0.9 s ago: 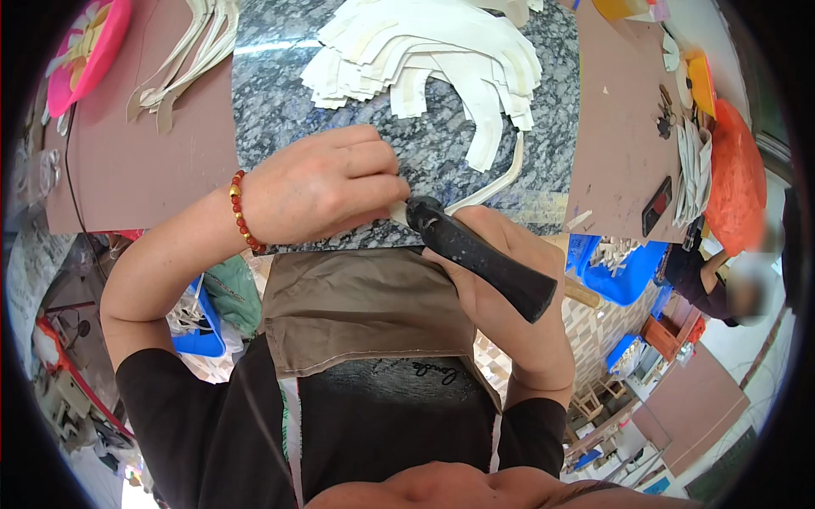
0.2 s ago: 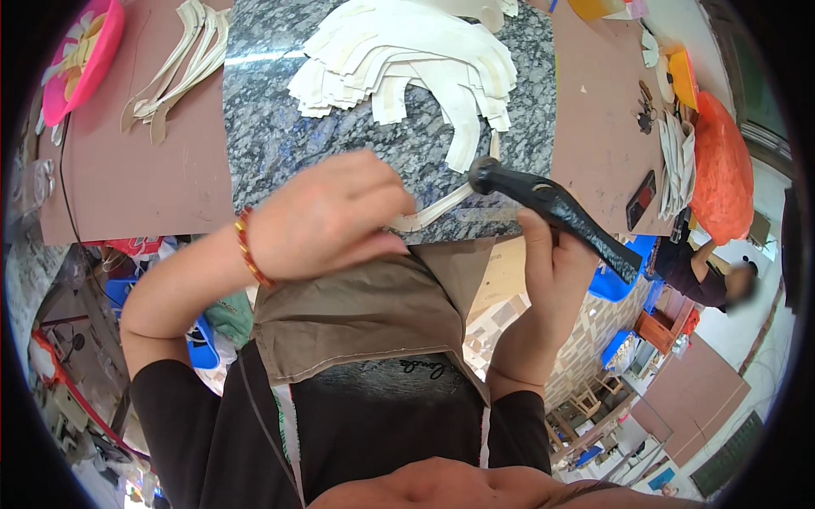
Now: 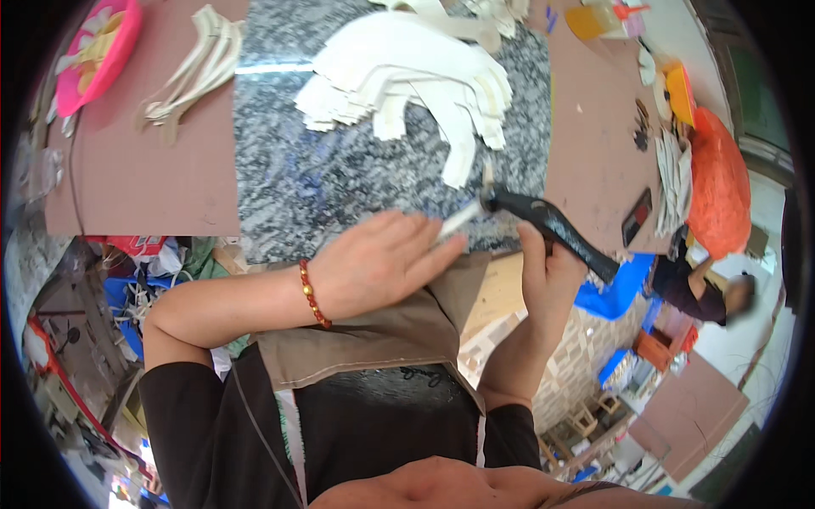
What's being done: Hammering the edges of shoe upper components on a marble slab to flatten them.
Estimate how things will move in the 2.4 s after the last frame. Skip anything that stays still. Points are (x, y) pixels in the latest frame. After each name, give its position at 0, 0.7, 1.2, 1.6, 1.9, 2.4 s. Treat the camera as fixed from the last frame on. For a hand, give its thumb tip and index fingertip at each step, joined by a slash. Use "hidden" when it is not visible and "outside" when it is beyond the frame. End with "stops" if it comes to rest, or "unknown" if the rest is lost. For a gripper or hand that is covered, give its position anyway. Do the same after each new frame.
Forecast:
black hammer: (545, 219) (535, 208) (513, 215) stops
curved cream folded shoe strip: (469, 211) (226, 62) (209, 63) stops
left hand: (415, 268)/(453, 238) (220, 84)/(225, 56) (455, 99)/(480, 90) (448, 99)/(482, 89) (452, 96)/(479, 86) (433, 98)/(467, 107)
right hand: (520, 229)/(533, 216) (516, 212)/(516, 209) (485, 211)/(499, 204) (479, 208)/(494, 202) stops

